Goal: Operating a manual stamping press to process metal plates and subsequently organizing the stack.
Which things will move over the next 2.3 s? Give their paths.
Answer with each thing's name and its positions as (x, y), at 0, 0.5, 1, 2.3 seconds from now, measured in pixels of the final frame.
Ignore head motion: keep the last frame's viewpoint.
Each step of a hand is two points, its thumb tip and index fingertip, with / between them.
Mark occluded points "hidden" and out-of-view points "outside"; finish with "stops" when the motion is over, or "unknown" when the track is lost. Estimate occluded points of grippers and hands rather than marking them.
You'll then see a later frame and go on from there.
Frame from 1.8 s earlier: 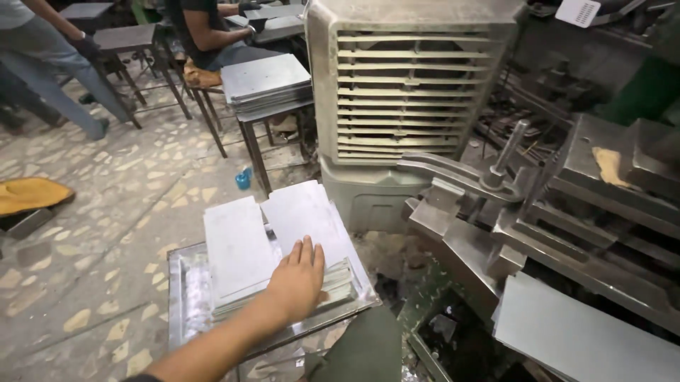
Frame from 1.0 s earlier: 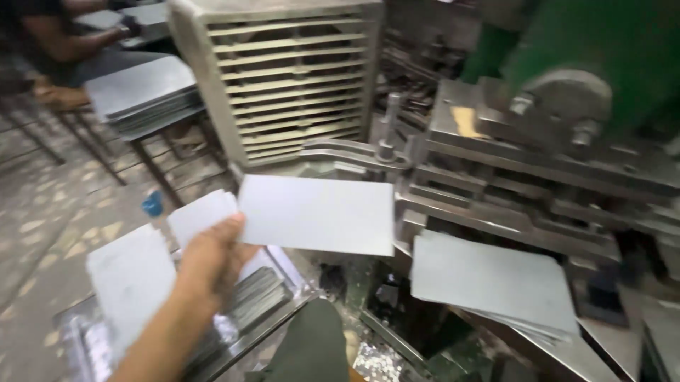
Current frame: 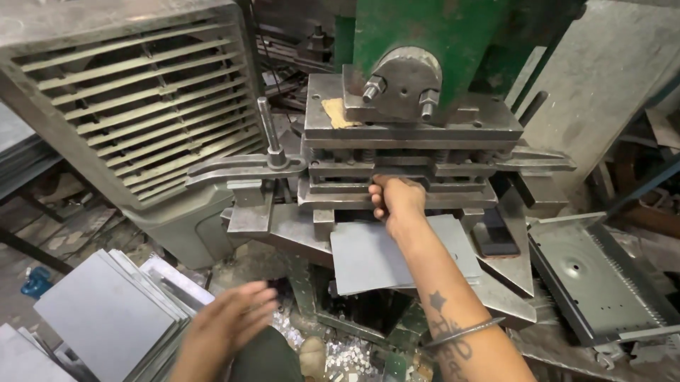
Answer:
grey metal plate: (402, 176) (402, 178) (400, 180) (405, 235)
left hand: (240, 294)/(258, 287) (142, 314)/(145, 314) (130, 321)/(135, 319) (141, 317)/(142, 319)
right hand: (381, 178)/(378, 180) (394, 184)/(390, 184) (392, 184)/(389, 183) (399, 269)/(396, 277)

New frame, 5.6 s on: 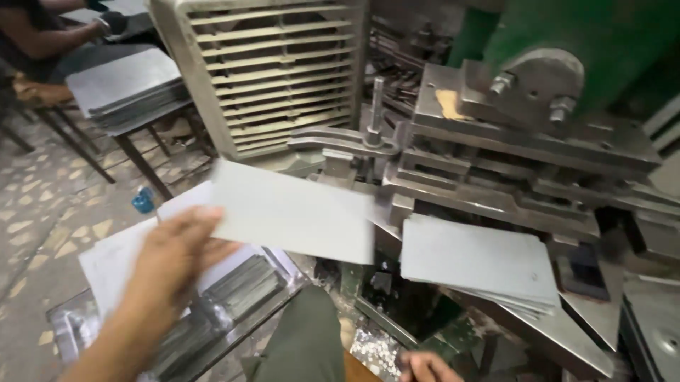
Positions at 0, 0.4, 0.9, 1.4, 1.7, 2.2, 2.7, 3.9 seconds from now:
grey metal plate: (292, 212) (495, 212) (494, 183) (490, 187) (490, 186) (490, 185) (489, 187) (487, 198)
left hand: (209, 218)/(215, 212) (423, 205)/(430, 205) (310, 237)/(322, 231) (238, 245)/(245, 241) (234, 246)/(240, 246) (231, 247)/(234, 248) (234, 246)/(238, 245) (230, 252)/(230, 251)
right hand: (415, 359)/(404, 355) (491, 241)/(482, 238) (474, 181)/(467, 181) (474, 184)/(469, 183) (477, 187)/(469, 183) (494, 188)/(484, 187) (485, 188)/(479, 186) (492, 211)/(483, 213)

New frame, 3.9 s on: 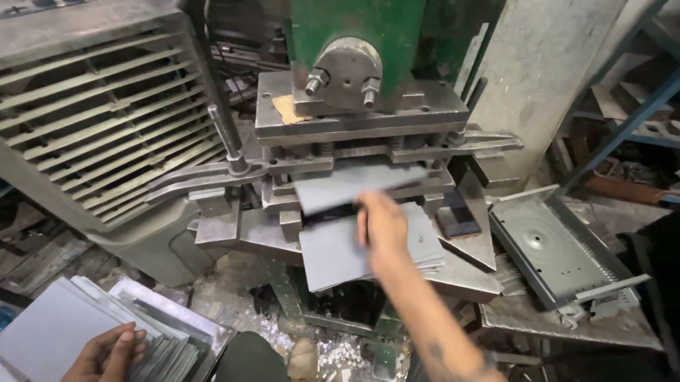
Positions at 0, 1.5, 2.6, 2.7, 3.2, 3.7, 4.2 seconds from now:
grey metal plate: (359, 185) (357, 251) stops
grey metal plate: (58, 329) (100, 295) (351, 180) (352, 178) (356, 180) (362, 175) (361, 177)
left hand: (126, 337)/(128, 335) (30, 341)/(54, 318) (170, 279)/(184, 267) (146, 289)/(159, 278) (120, 322)/(128, 317) stops
right hand: (364, 195)/(358, 200) (357, 331)/(348, 345) (342, 174)/(336, 178) (345, 176)/(340, 177) (350, 176)/(345, 178) (369, 171)/(363, 178) (365, 174)/(360, 177)

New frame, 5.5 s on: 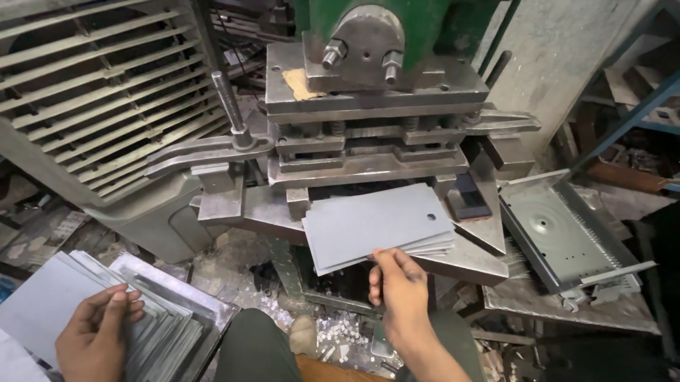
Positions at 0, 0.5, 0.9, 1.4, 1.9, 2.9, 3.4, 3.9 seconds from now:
grey metal plate: (377, 225) (375, 239) stops
grey metal plate: (53, 306) (53, 306) (76, 327) (353, 199) (372, 156) (366, 156) (368, 153) (367, 149)
left hand: (116, 297)/(123, 294) (175, 349)/(118, 324) (55, 334)/(59, 319) (276, 207)/(287, 198) (273, 203)/(290, 204) (122, 301)/(125, 294) stops
right hand: (379, 252)/(372, 258) (370, 283)/(362, 303) (366, 300)/(359, 320) (358, 232)/(349, 234) (352, 163)/(347, 164) (364, 156)/(358, 158) stops

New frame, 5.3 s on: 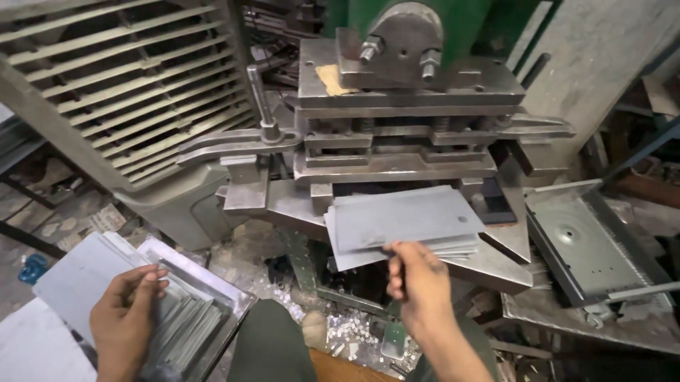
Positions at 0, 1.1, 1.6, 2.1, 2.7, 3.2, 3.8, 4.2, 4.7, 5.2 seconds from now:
grey metal plate: (407, 220) (420, 227) (420, 227) hidden hidden hidden hidden hidden hidden hidden
stack of punched metal plates: (402, 229) (402, 229) (401, 233) (406, 238) (408, 256) (412, 267) (413, 255) (412, 259) (412, 284) (428, 220)
left hand: (151, 280)/(155, 272) (406, 204)/(383, 201) (405, 200)/(379, 201) (408, 206)/(379, 206) (407, 208)/(381, 208) (411, 212)/(381, 218) (415, 226)/(377, 227) (411, 231)/(372, 236) (413, 228)/(376, 248) (433, 224)/(405, 197)
right hand: (398, 242)/(391, 247) (431, 272)/(415, 275) (431, 259)/(410, 264) (434, 239)/(408, 242) (432, 245)/(414, 246) (438, 252)/(429, 261) (436, 235)/(423, 247) (435, 234)/(431, 254) (435, 256)/(434, 282) (449, 251)/(447, 237)

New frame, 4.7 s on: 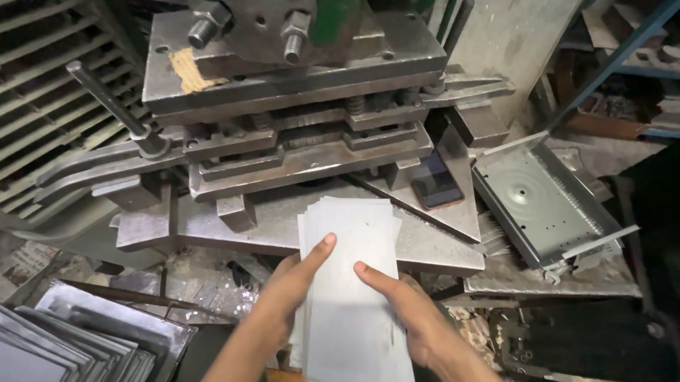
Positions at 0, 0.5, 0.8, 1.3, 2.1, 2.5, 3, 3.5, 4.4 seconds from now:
stack of punched metal plates: (351, 292) (348, 224) (334, 187) (343, 178) (342, 165) (342, 160) (341, 155) (328, 150) (339, 162)
left hand: (331, 239)/(303, 260) (329, 253)/(309, 209) (327, 234)/(291, 165) (351, 220)/(293, 153) (354, 219)/(262, 126) (347, 215)/(267, 127) (348, 207)/(265, 117) (332, 194)/(264, 116) (364, 198)/(304, 151)
right hand: (361, 267)/(373, 287) (367, 269)/(370, 245) (338, 230)/(350, 208) (346, 215)/(353, 173) (364, 209)/(384, 121) (355, 202)/(377, 116) (361, 195)/(369, 128) (366, 184)/(363, 120) (354, 187)/(361, 136)

